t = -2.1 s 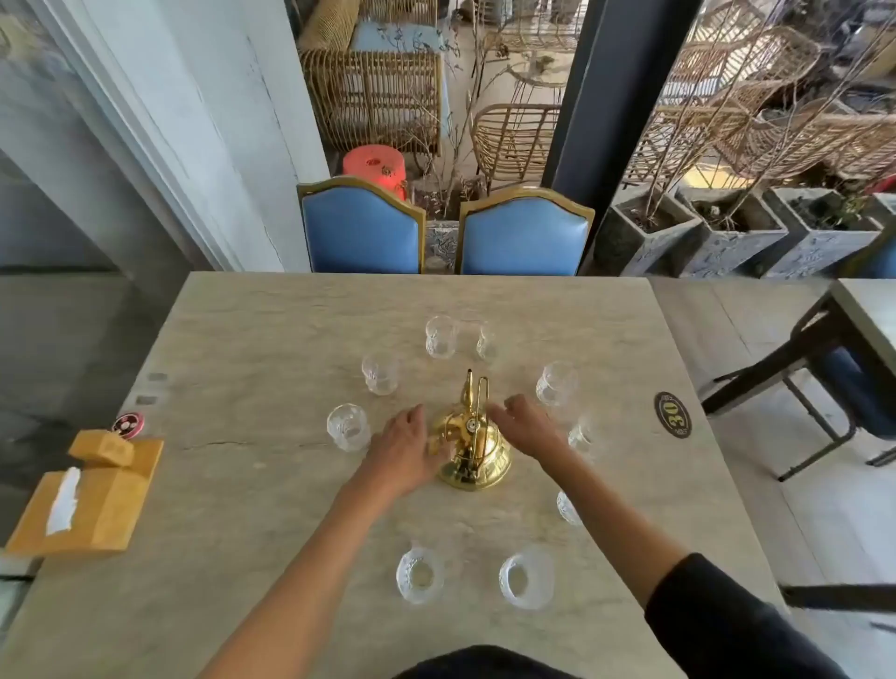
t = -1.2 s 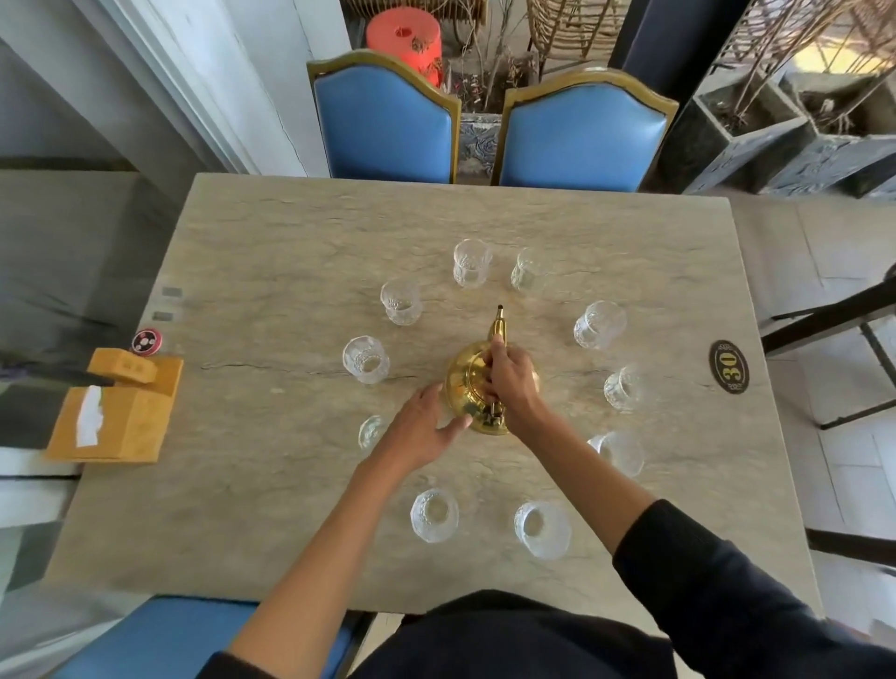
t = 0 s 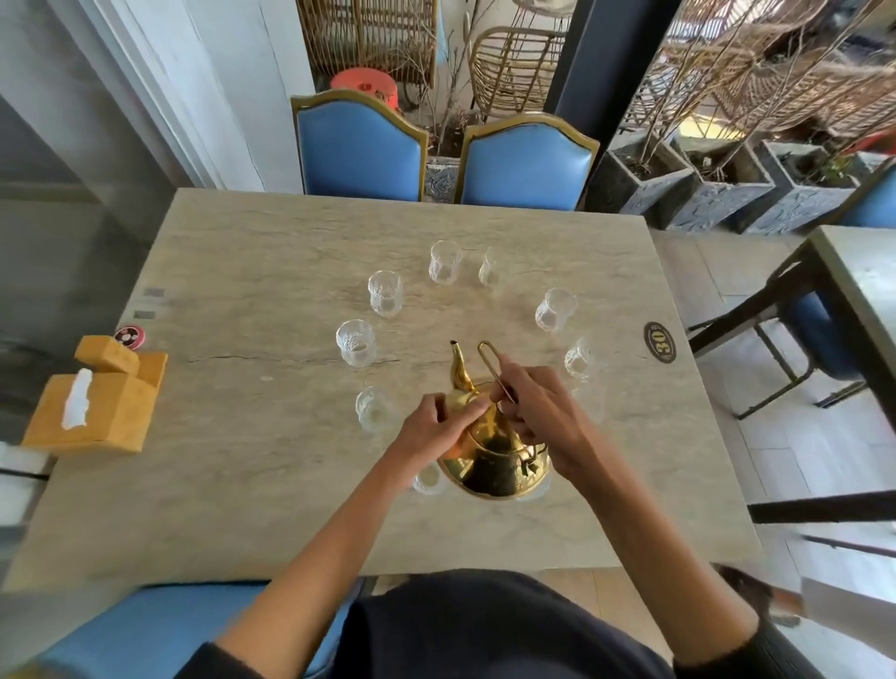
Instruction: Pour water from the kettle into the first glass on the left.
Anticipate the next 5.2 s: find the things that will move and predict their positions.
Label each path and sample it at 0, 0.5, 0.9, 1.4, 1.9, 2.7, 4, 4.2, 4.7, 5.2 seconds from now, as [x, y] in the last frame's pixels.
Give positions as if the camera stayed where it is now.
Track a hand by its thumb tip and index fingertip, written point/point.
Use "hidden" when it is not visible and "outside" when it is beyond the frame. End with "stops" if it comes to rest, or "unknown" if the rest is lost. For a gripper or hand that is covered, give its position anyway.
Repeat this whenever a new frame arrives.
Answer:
golden kettle: [493, 445] [525, 527] [534, 575] [526, 580] [530, 580] [535, 583] [531, 578] [534, 581] stops
left hand: [492, 397]/[456, 405] [521, 481]/[474, 473] [521, 529]/[482, 525] [507, 531]/[485, 537] [510, 526]/[488, 538] [505, 527]/[495, 547] [503, 522]/[490, 541] [507, 528]/[491, 538] stops
right hand: [504, 356]/[491, 400] [521, 454]/[514, 488] [509, 498]/[507, 534] [488, 492]/[486, 522] [491, 492]/[489, 522] [492, 495]/[491, 526] [487, 496]/[486, 526] [487, 496]/[486, 526] [495, 493]/[494, 521] [493, 492]/[492, 522]

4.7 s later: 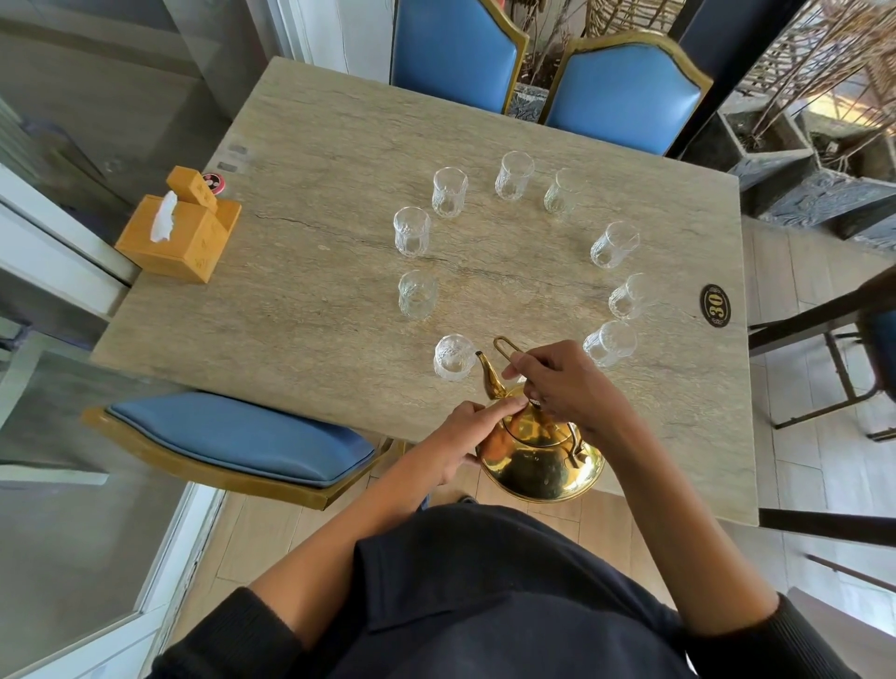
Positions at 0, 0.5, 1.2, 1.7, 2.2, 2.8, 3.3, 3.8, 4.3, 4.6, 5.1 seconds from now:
golden kettle: [536, 447] [536, 446] [519, 429] [495, 355] [488, 337] [494, 338] stops
left hand: [523, 397]/[502, 418] [523, 397]/[501, 418] [515, 381]/[481, 393] [482, 315]/[456, 332] [474, 293]/[463, 331] [481, 298]/[473, 337] [480, 299]/[469, 338] [485, 298]/[473, 337] stops
right hand: [515, 353]/[507, 380] [513, 352]/[506, 381] [511, 340]/[499, 366] [474, 255]/[471, 269] [456, 243]/[453, 261] stops

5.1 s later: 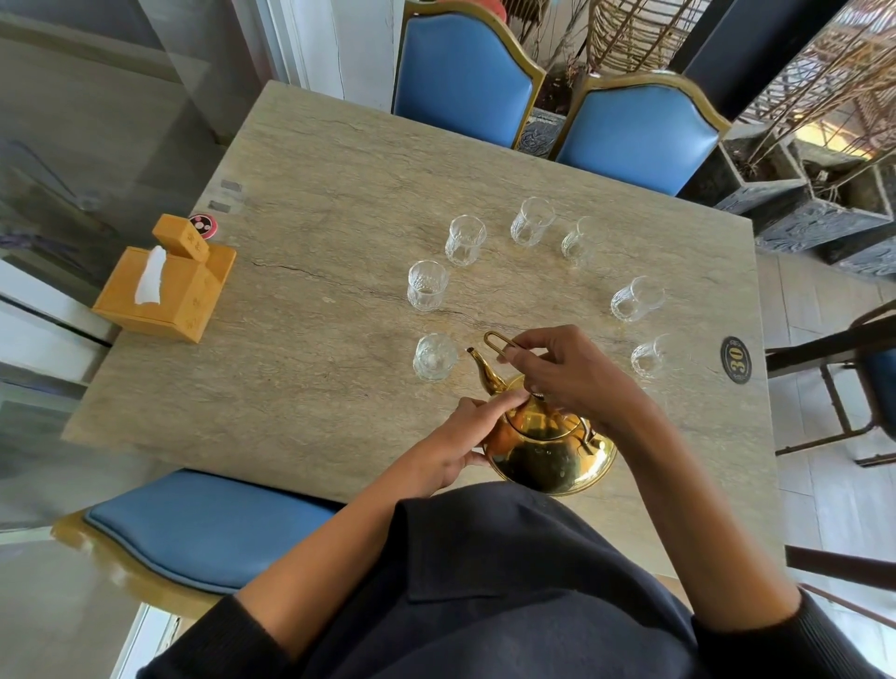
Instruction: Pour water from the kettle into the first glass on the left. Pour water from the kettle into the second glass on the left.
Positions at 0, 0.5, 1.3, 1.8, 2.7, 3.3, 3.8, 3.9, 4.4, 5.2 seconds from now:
golden kettle: [546, 440] [545, 440] [534, 425] [517, 363] [522, 317] [524, 319] [525, 319] [526, 320] [531, 323] [539, 323]
left hand: [533, 393]/[506, 412] [530, 390]/[505, 410] [520, 377]/[484, 394] [509, 318]/[478, 343] [503, 280]/[482, 314] [504, 280]/[484, 317] [507, 278]/[491, 319] [507, 280]/[492, 319] [512, 284]/[499, 322] [518, 281]/[501, 320]
right hand: [509, 346]/[503, 359] [507, 344]/[501, 358] [509, 333]/[498, 348] [491, 269]/[480, 284] [482, 231]/[477, 247] [482, 230]/[475, 246] [481, 229]/[477, 244] [482, 229]/[478, 244] [488, 232]/[483, 246] [493, 230]/[488, 246]

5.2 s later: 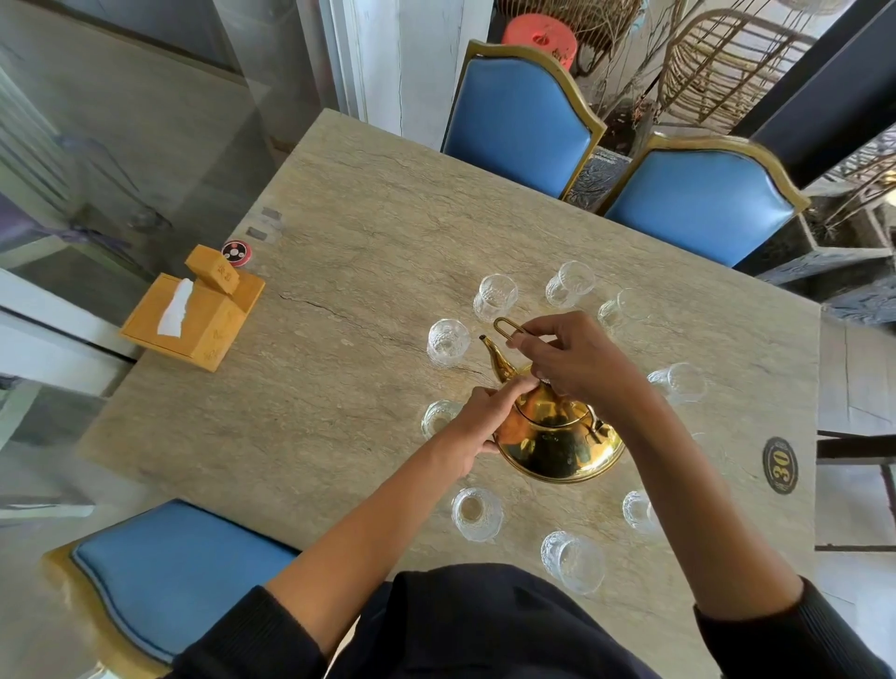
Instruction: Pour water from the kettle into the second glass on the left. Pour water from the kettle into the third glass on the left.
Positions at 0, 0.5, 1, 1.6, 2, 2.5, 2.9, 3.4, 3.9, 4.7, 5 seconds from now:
golden kettle: [554, 428] [556, 426] [554, 425] [540, 416] [555, 386] [574, 363] [570, 364] [573, 370] [575, 371] stops
left hand: [539, 375]/[518, 401] [540, 376]/[524, 400] [538, 374]/[522, 399] [527, 369]/[497, 391] [549, 343]/[518, 360] [576, 314]/[536, 341] [564, 321]/[541, 349] [564, 323]/[550, 364] [559, 330]/[538, 366] [564, 324]/[549, 358] [566, 325]/[551, 357]
right hand: [515, 331]/[508, 342] [517, 328]/[511, 337] [515, 327]/[509, 336] [510, 330]/[502, 338] [545, 299]/[532, 307] [578, 267]/[563, 277] [567, 266]/[554, 279] [563, 275]/[552, 285] stops

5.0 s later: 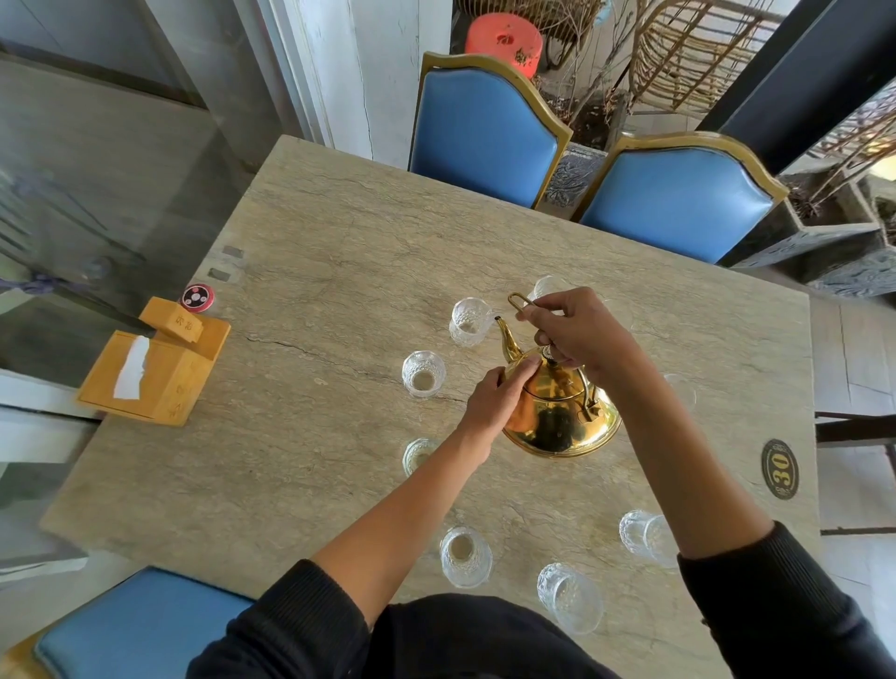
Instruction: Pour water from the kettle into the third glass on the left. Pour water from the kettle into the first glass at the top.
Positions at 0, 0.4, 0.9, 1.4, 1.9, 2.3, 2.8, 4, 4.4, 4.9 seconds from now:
golden kettle: [557, 406] [558, 405] [561, 404] [560, 403] [559, 403] [559, 399] [604, 395] [630, 371] stops
left hand: [539, 356]/[529, 385] [540, 352]/[528, 382] [542, 352]/[529, 386] [543, 351]/[529, 387] [540, 348]/[528, 381] [541, 348]/[526, 376] [600, 346]/[575, 370] [613, 331]/[598, 355] stops
right hand: [527, 309]/[520, 319] [528, 308]/[522, 319] [529, 308]/[522, 318] [528, 306]/[521, 316] [526, 306]/[520, 315] [543, 304]/[531, 313] [614, 295]/[598, 302] [620, 276]/[609, 285] stops

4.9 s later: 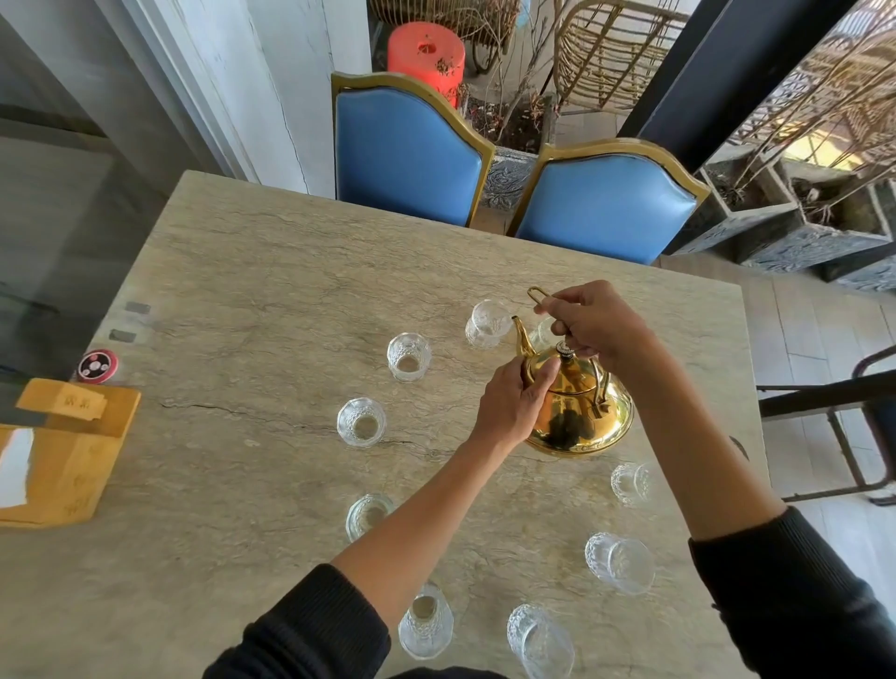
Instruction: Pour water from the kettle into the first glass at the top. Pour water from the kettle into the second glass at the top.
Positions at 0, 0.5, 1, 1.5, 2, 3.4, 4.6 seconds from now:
golden kettle: [574, 402] [579, 403] [582, 406] [584, 406] [584, 407] [630, 440] [636, 427]
left hand: [554, 357]/[540, 386] [559, 357]/[541, 387] [561, 360]/[544, 391] [567, 360]/[548, 387] [566, 359]/[546, 387] [621, 404]/[582, 390] [625, 390]/[585, 376]
right hand: [546, 304]/[538, 315] [549, 303]/[541, 314] [553, 304]/[545, 315] [555, 304]/[547, 315] [555, 303]/[546, 315] [641, 337]/[622, 346] [629, 327]/[616, 339]

